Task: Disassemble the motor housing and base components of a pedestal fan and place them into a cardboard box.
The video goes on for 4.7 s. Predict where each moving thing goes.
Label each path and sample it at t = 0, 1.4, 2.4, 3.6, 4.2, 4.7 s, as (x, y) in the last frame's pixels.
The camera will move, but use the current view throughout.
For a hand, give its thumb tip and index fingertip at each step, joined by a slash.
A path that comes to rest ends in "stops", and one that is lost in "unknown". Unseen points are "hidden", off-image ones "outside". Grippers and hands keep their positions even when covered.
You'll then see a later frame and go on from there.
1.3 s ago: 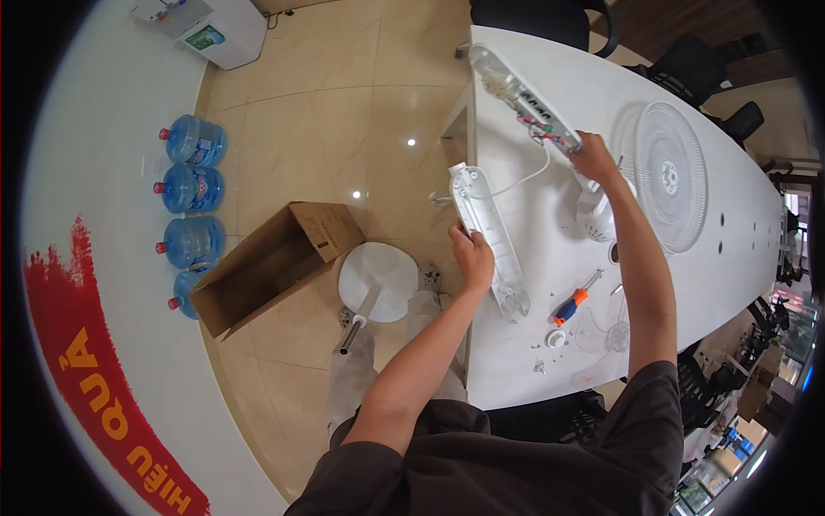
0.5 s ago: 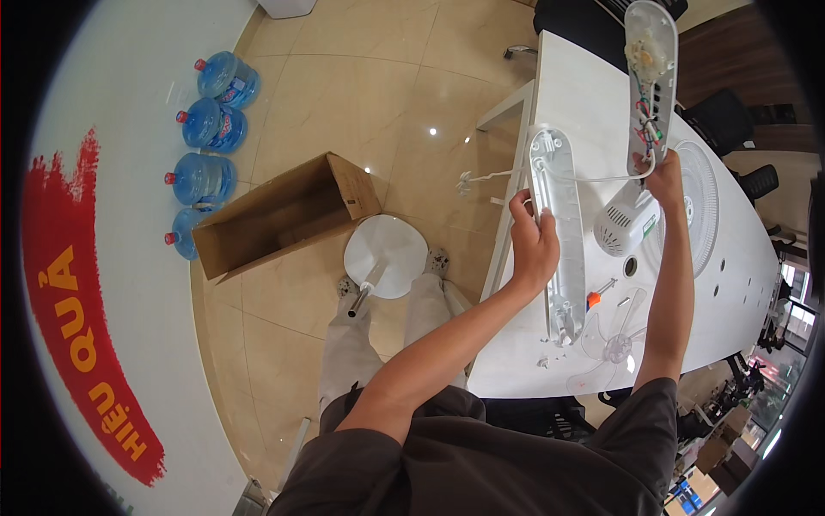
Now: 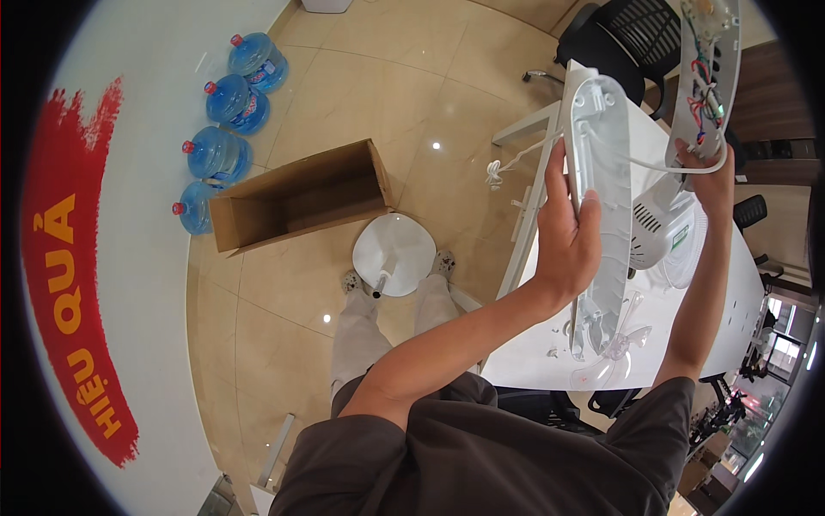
white fan motor with control panel column: (699, 123) (174, 196) (247, 208) (289, 211) (302, 211) (316, 208)
long white plastic housing cover: (602, 213) (150, 283) (271, 240) (277, 228) (284, 223) (295, 217)
left hand: (591, 198)/(567, 148) (122, 275)/(106, 238) (248, 225)/(242, 219) (269, 219)/(266, 217) (279, 216)/(276, 216) (300, 217)/(302, 217)
right hand: (679, 143)/(684, 140) (139, 175)/(143, 146) (266, 209)/(258, 201) (304, 209)/(300, 198) (316, 209)/(310, 198) (332, 206)/(324, 197)

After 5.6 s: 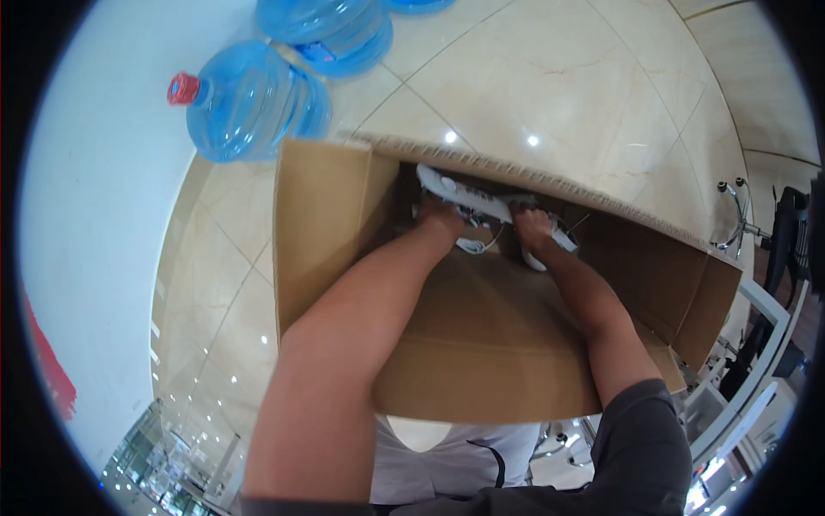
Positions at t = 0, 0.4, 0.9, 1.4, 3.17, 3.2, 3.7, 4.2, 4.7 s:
white fan motor with control panel column: (490, 206) (532, 258) (537, 255) hidden hidden hidden hidden hidden hidden
left hand: (446, 231)/(443, 224) (440, 231)/(441, 215) (434, 225)/(437, 205) unknown
right hand: (520, 220)/(515, 207) (527, 237)/(521, 223) (540, 244)/(535, 230) (542, 247)/(538, 234) (532, 261)/(530, 246) (532, 261)/(530, 246) (539, 264)/(538, 249) (545, 267)/(544, 252) (551, 267)/(550, 253)

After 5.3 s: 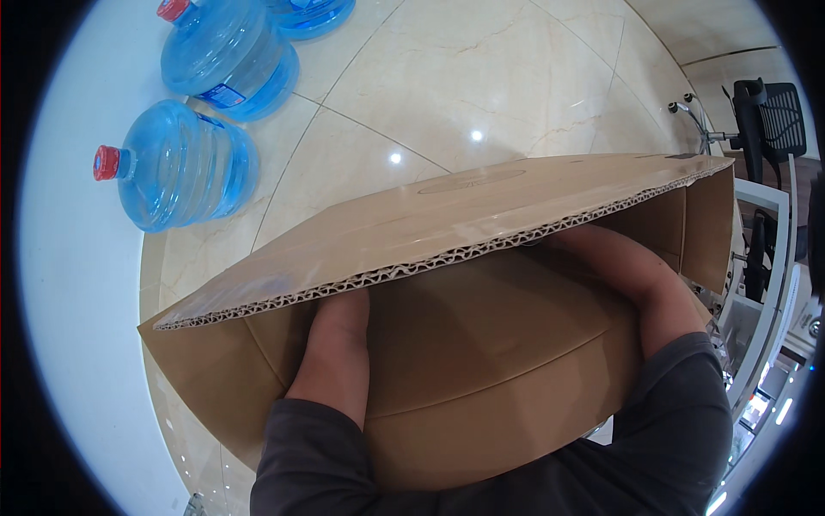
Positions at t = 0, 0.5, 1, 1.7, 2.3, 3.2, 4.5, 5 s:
white fan motor with control panel column: hidden hidden (462, 253) (449, 223) stops
white front fan grille with rim clip: hidden hidden hidden (783, 312) (783, 312) (783, 312) (776, 306) (794, 328)
white rear fan grille: hidden hidden hidden (781, 312) (781, 312) (781, 312) (775, 307) (793, 329)
left hand: (394, 280)/(393, 237) (399, 281)/(400, 236) (406, 277)/(411, 227) (438, 285)/(411, 233) outside/(235, 496) (348, 496)/(341, 478) outside outside
right hand: (530, 241)/(524, 227) (520, 243)/(516, 229) (528, 242)/(527, 230) (625, 235)/(627, 220) (687, 470)/(686, 457) (681, 505)/(675, 493) (766, 339)/(763, 334) (785, 371)/(780, 371)

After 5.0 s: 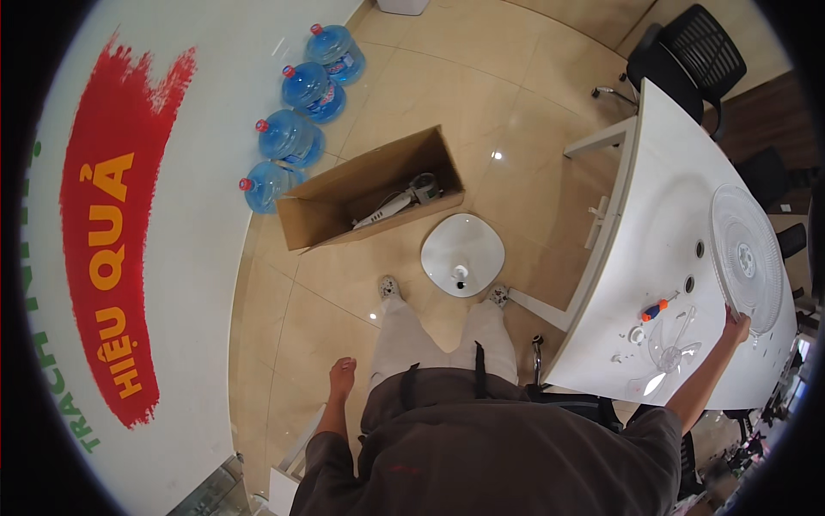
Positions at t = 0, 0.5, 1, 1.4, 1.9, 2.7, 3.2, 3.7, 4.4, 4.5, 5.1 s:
white front fan grille with rim clip: (748, 261) (646, 143) (333, 141) (283, 174) (328, 198) (354, 192) (356, 193) (364, 196) (346, 207) (345, 208) (383, 179)
white rear fan grille: (745, 262) (644, 145) (332, 145) (289, 187) (331, 201) (357, 195) (358, 196) (367, 200) (347, 215) stops
left hand: (354, 360)/(351, 359) (307, 330)/(309, 330) (271, 261)/(267, 255) (256, 197)/(248, 185) (293, 225)/(290, 211) (318, 221)/(318, 200) (322, 221)/(318, 203) (347, 200)/(357, 200) (346, 210)/(354, 210) (341, 213)/(353, 212) (336, 222)/(344, 226)
right hand: (742, 312)/(738, 313) (756, 223)/(752, 217) (343, 98)/(345, 81) (319, 151)/(287, 139) (383, 174)/(373, 167) (402, 171)/(398, 164) (403, 177)/(397, 169) (375, 202)/(368, 192) (370, 217)/(372, 202) (370, 215)/(370, 204) (403, 166)/(393, 157)

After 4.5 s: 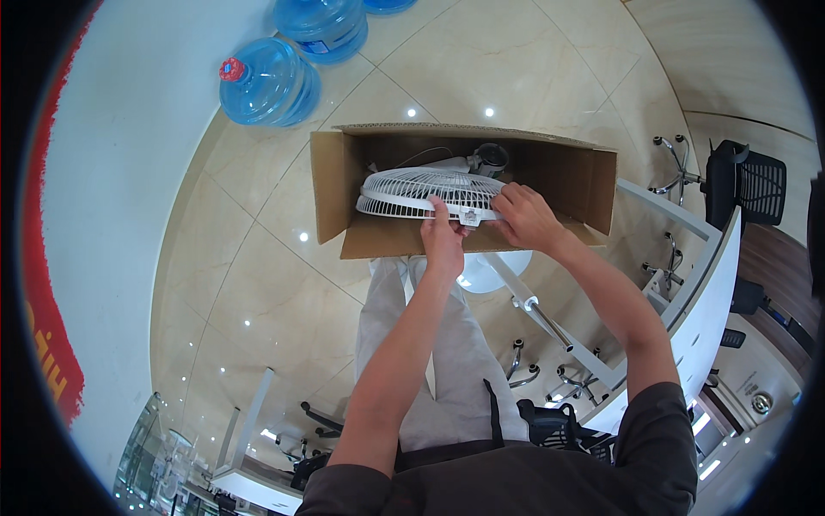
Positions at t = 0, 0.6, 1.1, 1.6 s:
white front fan grille with rim clip: (442, 190) (520, 171) (451, 171) (446, 193)
white rear fan grille: (436, 203) (446, 217) (443, 209) (443, 201)
left hand: (435, 197)/(450, 199) (423, 211)/(435, 221) (438, 202)/(455, 206) (420, 186)/(435, 187)
right hand: (491, 225)/(501, 208) (580, 185)/(585, 173) (519, 198)/(519, 192) (496, 224)/(492, 215)

